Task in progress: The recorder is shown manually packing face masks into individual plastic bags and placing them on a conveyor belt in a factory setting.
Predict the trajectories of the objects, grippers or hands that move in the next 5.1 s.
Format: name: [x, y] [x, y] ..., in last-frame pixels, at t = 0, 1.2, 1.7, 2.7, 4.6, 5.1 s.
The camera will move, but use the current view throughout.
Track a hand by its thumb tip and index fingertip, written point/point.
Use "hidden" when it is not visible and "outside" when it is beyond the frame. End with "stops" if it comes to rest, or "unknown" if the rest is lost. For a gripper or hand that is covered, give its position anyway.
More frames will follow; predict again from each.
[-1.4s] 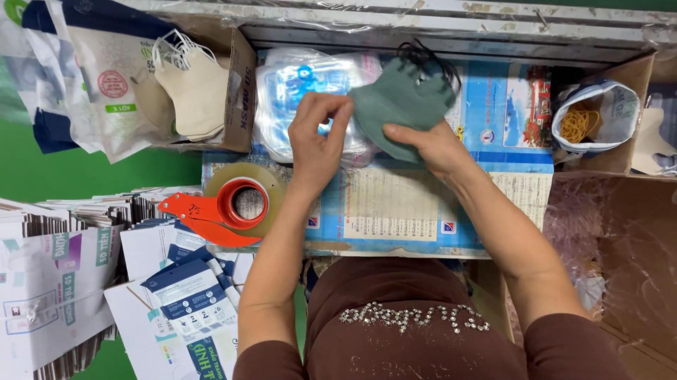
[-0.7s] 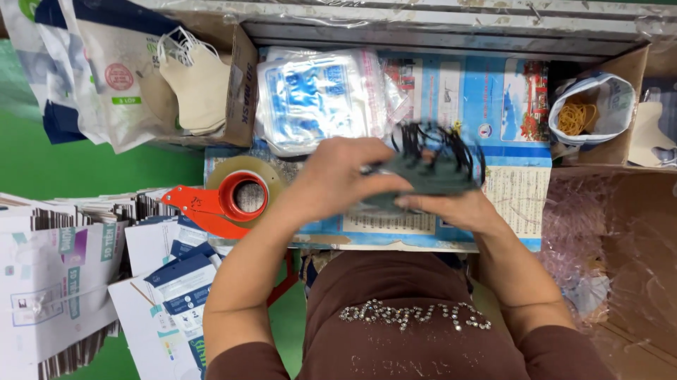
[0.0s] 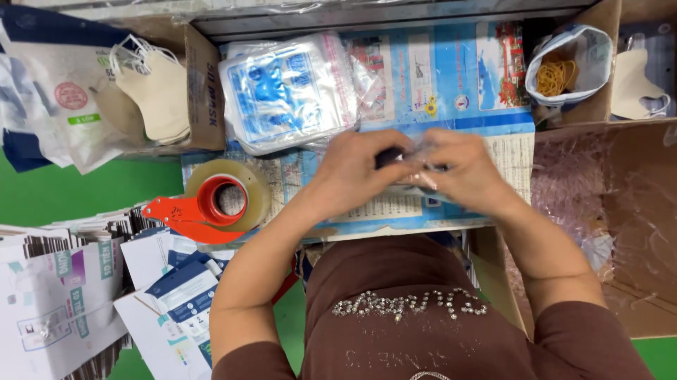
stack of green face masks: [407, 164] [417, 213] [432, 190] [434, 235] outside outside
clear plastic bag: [413, 167] [413, 205] [431, 179] [435, 228] outside outside
left hand: [413, 174]/[408, 151] [407, 182]/[399, 126] [402, 168]/[410, 140] [398, 171]/[409, 169] [335, 131]/[323, 106] [351, 155]/[343, 126]
right hand: [407, 175]/[406, 169] [409, 143]/[411, 118] [518, 126]/[526, 111] [460, 205]/[453, 201] outside outside

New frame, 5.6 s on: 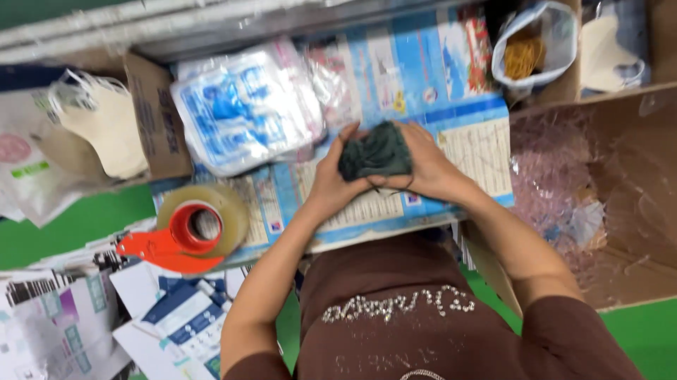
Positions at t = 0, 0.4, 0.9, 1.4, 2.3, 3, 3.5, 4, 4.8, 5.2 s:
stack of green face masks: [376, 154] [421, 188] [578, 164] [455, 176] [409, 208] [320, 88] [333, 127] [361, 209] [356, 186] [363, 221]
clear plastic bag: hidden hidden hidden hidden [252, 116] [243, 111] [306, 139] [360, 208] [358, 175] [364, 202]
left hand: [378, 176]/[355, 127] [304, 181]/[358, 159] [369, 210]/[364, 160] [423, 216]/[427, 162] [393, 214]/[404, 196] [270, 102]/[264, 98] [305, 168]/[302, 153] [371, 214]/[358, 193] [357, 185]/[342, 187] [367, 204]/[358, 162]
right hand: [379, 187]/[383, 126] [408, 197]/[408, 157] [537, 195]/[565, 190] [441, 212]/[449, 179] [407, 197]/[403, 162] [316, 117]/[318, 96] [333, 160]/[328, 142] [365, 218]/[353, 187] [407, 162]/[423, 139] [371, 171]/[368, 158]

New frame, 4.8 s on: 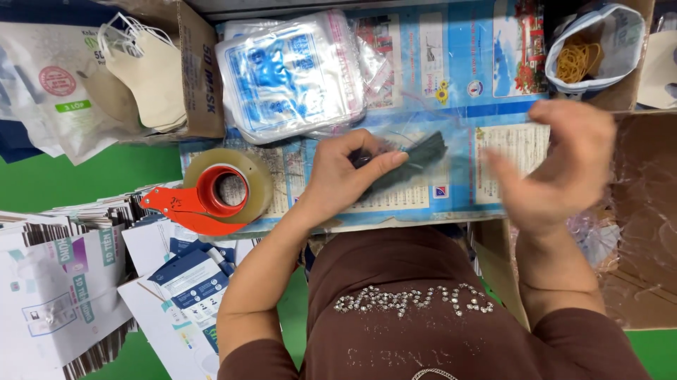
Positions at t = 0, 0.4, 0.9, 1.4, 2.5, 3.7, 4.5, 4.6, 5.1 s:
stack of green face masks: [407, 164] [414, 200] [427, 207] [432, 195] [423, 237] outside hidden hidden hidden
clear plastic bag: [407, 153] [414, 181] [424, 196] [436, 183] [425, 235] outside hidden hidden hidden
stack of green face masks: hidden hidden hidden hidden hidden outside outside outside [431, 114]
left hand: [402, 163]/[385, 164] [409, 185]/[406, 140] [415, 194]/[410, 126] [418, 167]/[433, 151] [367, 212]/[378, 214] [439, 149]/[445, 142] [437, 160]/[442, 155] [438, 157]/[442, 152] [416, 129]/[405, 99]
right hand: [468, 145]/[493, 121] [422, 150]/[426, 135] [431, 129]/[432, 115] [575, 215]/[576, 216] [479, 217]/[471, 207] [473, 136]/[475, 112] outside outside [452, 155]/[465, 80]

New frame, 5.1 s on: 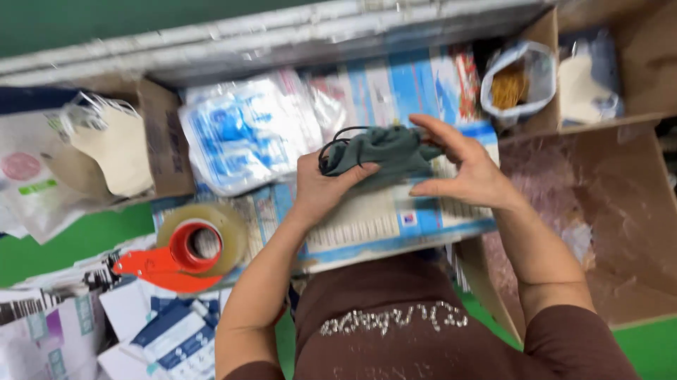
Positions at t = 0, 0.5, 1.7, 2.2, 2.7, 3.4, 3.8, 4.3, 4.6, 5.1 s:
stack of green face masks: [381, 156] [445, 256] [388, 199] [397, 207] [398, 225] [319, 119] [350, 145] [387, 209] [368, 203] [368, 208]
clear plastic bag: hidden hidden hidden hidden [247, 137] [249, 139] [333, 149] [376, 212] [372, 205] [372, 197]
left hand: [374, 169]/[361, 143] [276, 177]/[347, 168] [374, 225]/[378, 193] [375, 222]/[381, 199] [375, 230]/[390, 216] [271, 121]/[268, 119] [318, 189]/[318, 175] [355, 230]/[352, 205] [366, 238]/[360, 196] [357, 203]/[344, 201]
right hand: [408, 190]/[407, 124] [399, 216]/[398, 180] [397, 219]/[391, 183] [395, 216]/[400, 189] [393, 204]/[384, 180] [318, 143]/[319, 120] [343, 180]/[340, 157] [371, 239]/[361, 206] [370, 239]/[366, 221] [407, 185]/[411, 170]

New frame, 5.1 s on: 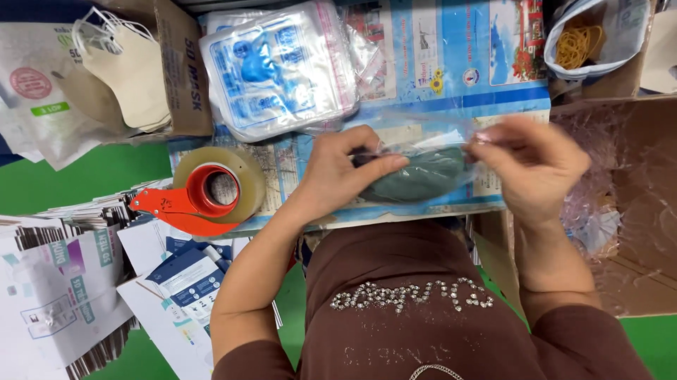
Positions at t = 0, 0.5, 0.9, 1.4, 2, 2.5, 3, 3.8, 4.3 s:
stack of green face masks: [415, 174] [441, 182] [447, 200] [428, 213] [438, 199] [467, 199] [457, 235] [360, 31] outside
clear plastic bag: [415, 160] [435, 170] [436, 188] [423, 203] [433, 189] [459, 190] [449, 234] [354, 34] outside
left hand: [400, 167]/[383, 163] [407, 178]/[405, 159] [416, 194]/[423, 180] [412, 187]/[404, 126] [409, 181]/[417, 144] [428, 169]/[441, 145] [404, 191]/[423, 181] [301, 83]/[285, 81] [415, 143]/[419, 136]
right hand: [460, 152]/[468, 134] [498, 130]/[495, 127] [512, 118]/[538, 98] [420, 137]/[423, 120] [627, 153]/[618, 146] [566, 191]/[567, 182] [484, 193]/[477, 180] [510, 134]/[516, 119] outside

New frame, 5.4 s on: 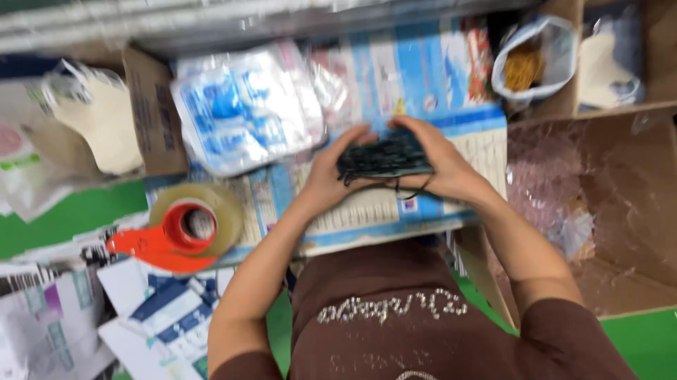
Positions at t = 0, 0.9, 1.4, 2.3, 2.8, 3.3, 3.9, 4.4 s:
stack of green face masks: [385, 158] [380, 203] [386, 221] [318, 103] [342, 166] [351, 190] [352, 178] [363, 219]
clear plastic bag: hidden hidden [254, 124] [237, 118] [323, 176] [369, 192] [362, 170] [377, 211]
left hand: [376, 176]/[363, 127] [380, 215]/[379, 183] [376, 232]/[397, 216] [263, 115]/[259, 110] [323, 195]/[312, 167] [367, 214]/[355, 176] [361, 189]/[346, 190] [373, 200]/[363, 145]
right hand: [393, 181]/[397, 119] [385, 204]/[384, 167] [388, 211]/[380, 176] [325, 138]/[326, 109] [347, 190]/[344, 160] [372, 220]/[367, 196] [405, 166]/[417, 144] [373, 156]/[369, 138]

